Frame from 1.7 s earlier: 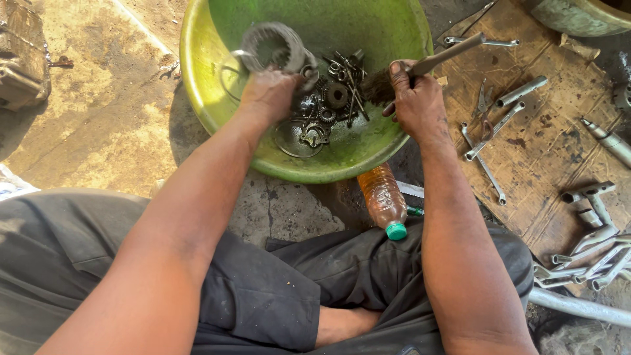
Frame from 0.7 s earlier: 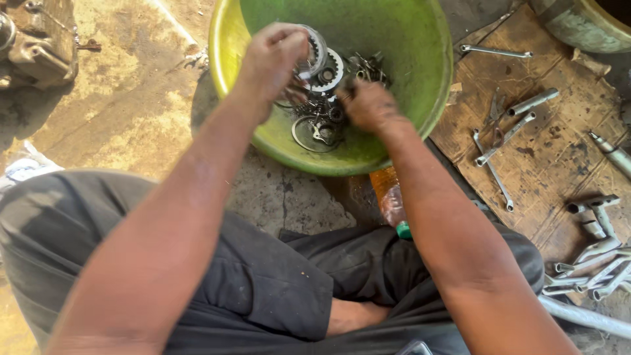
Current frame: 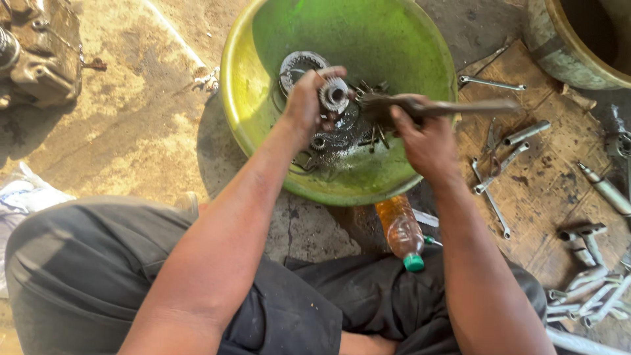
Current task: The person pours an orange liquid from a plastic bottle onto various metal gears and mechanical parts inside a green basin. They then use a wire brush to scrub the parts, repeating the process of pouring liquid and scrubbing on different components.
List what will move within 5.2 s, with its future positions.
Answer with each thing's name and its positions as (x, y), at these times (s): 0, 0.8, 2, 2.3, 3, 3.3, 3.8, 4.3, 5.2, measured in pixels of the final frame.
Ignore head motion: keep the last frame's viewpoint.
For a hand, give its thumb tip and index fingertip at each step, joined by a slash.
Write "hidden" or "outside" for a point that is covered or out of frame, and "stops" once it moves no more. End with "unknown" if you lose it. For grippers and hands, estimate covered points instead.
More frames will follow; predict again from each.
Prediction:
wooden-handled cleaning brush: (419, 107) (434, 99) (360, 130) (408, 106) (388, 111) (404, 108) (399, 114) (410, 108) (351, 137)
metal gear with raised hub: (335, 95) (344, 104) (340, 99) hidden hidden hidden (339, 107) (340, 100) (332, 105)
left hand: (317, 74)/(344, 69) (335, 85)/(342, 104) (336, 69)/(344, 83) (337, 70)/(352, 85) (336, 66)/(350, 94) (334, 79)/(344, 95) (341, 85)/(354, 97) (346, 79)/(357, 99) (326, 80)/(334, 93)
right hand: (392, 112)/(393, 104) (394, 111)/(394, 98) (366, 143)/(350, 129) (382, 109)/(381, 95) (379, 107)/(375, 98) (381, 105)/(377, 96) (388, 114)/(384, 104) (389, 107)/(389, 99) (357, 141)/(347, 130)

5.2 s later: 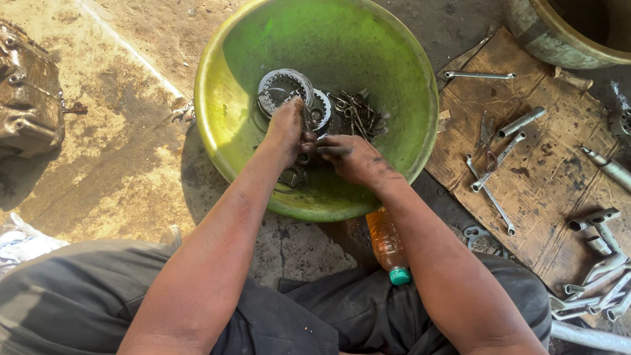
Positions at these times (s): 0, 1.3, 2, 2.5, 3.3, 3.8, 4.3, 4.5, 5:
wooden-handled cleaning brush: (330, 149) (373, 118) (374, 121) (378, 118) (386, 115) (353, 135) (420, 95) (405, 113) (370, 128)
metal gear with raised hub: (308, 120) (309, 118) (314, 118) (317, 119) (321, 120) (312, 115) (311, 121) (311, 123) (315, 131)
left hand: (297, 97)/(307, 108) (302, 87)/(315, 112) (300, 84)/(319, 112) (300, 77)/(318, 113) (310, 85)/(323, 108) (303, 89)/(312, 103) (319, 87)/(314, 91) (303, 84)/(305, 97) (289, 95)/(313, 106)
right hand: (336, 152)/(325, 143) (353, 128)/(350, 121) (350, 119)/(346, 110) (348, 125)/(351, 117) (357, 121)/(361, 113) (339, 147)/(340, 136) (380, 103)/(386, 95) (367, 113)/(375, 106) (336, 119)/(334, 116)

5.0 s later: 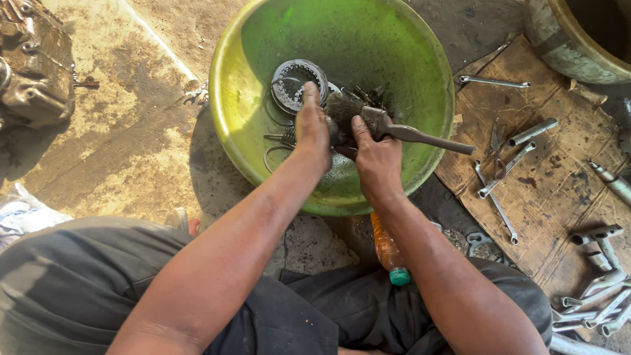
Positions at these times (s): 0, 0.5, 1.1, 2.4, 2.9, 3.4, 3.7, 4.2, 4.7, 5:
wooden-handled cleaning brush: (389, 129) (339, 146) (410, 122) (377, 125) (409, 106) (373, 125) (360, 137) (365, 149) stops
plastic bottle with green cap: (387, 245) (387, 245) (387, 245) (387, 245) (387, 245) (387, 245) (387, 245) (387, 245) (401, 249) (475, 198)
metal gear with raised hub: (330, 128) (318, 104) (338, 116) (332, 103) (337, 102) (347, 104) (341, 102) (332, 99) (342, 102) (331, 98)
left hand: (307, 89)/(331, 102) (301, 75)/(323, 90) (331, 82)/(346, 110) (326, 75)/(338, 87) (333, 78)/(338, 86) (339, 89)/(357, 97) (342, 95)/(357, 100) (328, 86)/(340, 82) (360, 93)/(356, 96) (355, 104)/(349, 88)
right hand: (356, 118)/(353, 114) (343, 142)/(343, 137) (383, 113)/(376, 103) (367, 136)/(361, 128) (375, 115)/(378, 113) (359, 117)/(357, 109) (359, 123)/(348, 115) (447, 129)/(439, 100) (379, 217)/(386, 210) (475, 166)/(461, 169)

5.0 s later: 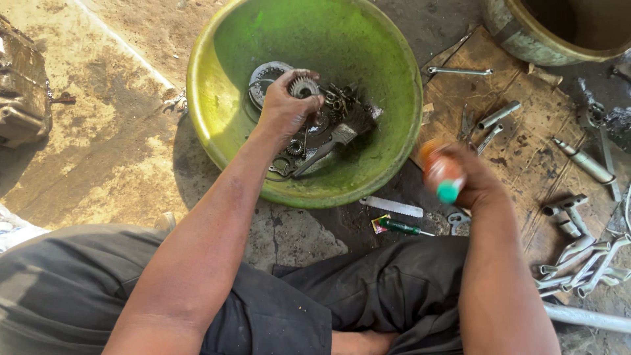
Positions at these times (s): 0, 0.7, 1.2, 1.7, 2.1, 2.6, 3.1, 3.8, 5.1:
plastic bottle with green cap: (443, 173) (435, 91) (436, 85) (438, 84) (441, 83) (444, 80) (443, 80) (444, 81) (444, 75)
metal gear with raised hub: (304, 91) (364, 131) (361, 132) (362, 135) (362, 135) (349, 125) (353, 140) (357, 136) (357, 130)
left hand: (326, 95)/(320, 80) (383, 126)/(384, 125) (364, 125)/(373, 119) (377, 129)/(379, 133) (377, 142)/(382, 129) (373, 126)/(369, 119) (365, 116)/(374, 125) (363, 120)/(370, 126) (358, 108)/(368, 108)
right hand: (445, 148)/(434, 152) (457, 69)/(445, 71) (445, 66)/(443, 69) (453, 64)/(449, 65) (455, 63)/(453, 65) (459, 60)/(454, 63) (458, 61)/(455, 64) (459, 60)/(454, 62) (460, 55)/(458, 58)

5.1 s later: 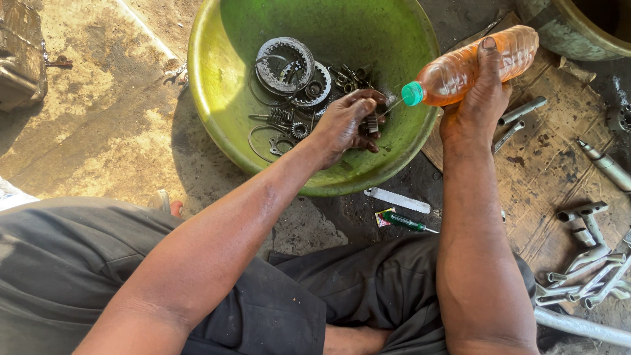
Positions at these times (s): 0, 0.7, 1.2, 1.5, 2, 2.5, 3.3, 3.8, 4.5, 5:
plastic bottle with green cap: (472, 66) (474, 65) (476, 66) (477, 65) (480, 65) (477, 66) (478, 64) (486, 62) (491, 64) (485, 66)
metal gear with raised hub: (371, 121) (365, 114) (368, 115) (369, 121) (375, 116) (373, 124) (369, 114) (377, 128) (373, 116) (382, 115)
left hand: (373, 98)/(384, 99) (370, 97)/(379, 87) (382, 127)/(384, 106) (372, 94)/(384, 108) (373, 97)/(373, 105) (369, 98)/(375, 105) (362, 98)/(386, 97) (369, 107)/(396, 105) (363, 103)/(387, 89) (376, 105)/(390, 80)
right hand: (490, 45)/(486, 48) (490, 46)/(485, 49) (489, 47)/(485, 51) (495, 45)/(491, 49) (499, 45)/(490, 47) (495, 43)/(488, 44) (491, 45)/(507, 54) (498, 42)/(515, 54) (500, 46)/(525, 56) (494, 48)/(516, 61)

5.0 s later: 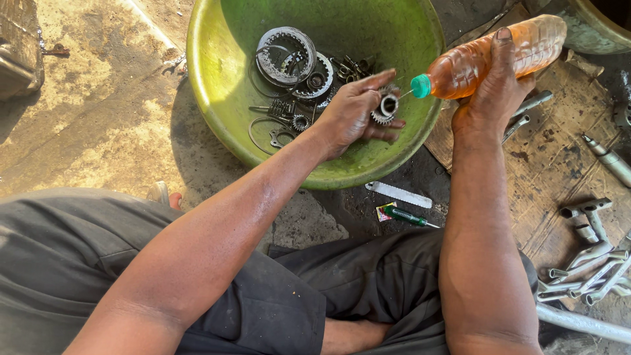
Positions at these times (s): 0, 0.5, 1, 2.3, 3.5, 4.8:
wooden-handled cleaning brush: hidden (347, 117) (347, 117) (347, 117) (347, 117) (373, 91)
plastic bottle with green cap: (491, 58) (491, 66) (515, 65) (524, 86) (397, 203) (392, 203)
small toothed metal ring: (300, 122) (300, 122) (300, 122) hidden (320, 82) (306, 45)
left hand: (379, 97)/(394, 71) (337, 96)/(342, 80) (249, 104)/(254, 66) (299, 114)/(305, 110) (324, 74)/(318, 72) (303, 40)/(304, 30)
right hand: (501, 39)/(523, 53) (533, 36)/(507, 40) (561, 48)/(514, 48) (560, 74)/(512, 63) (393, 187)/(413, 163) (350, 103)/(352, 85)

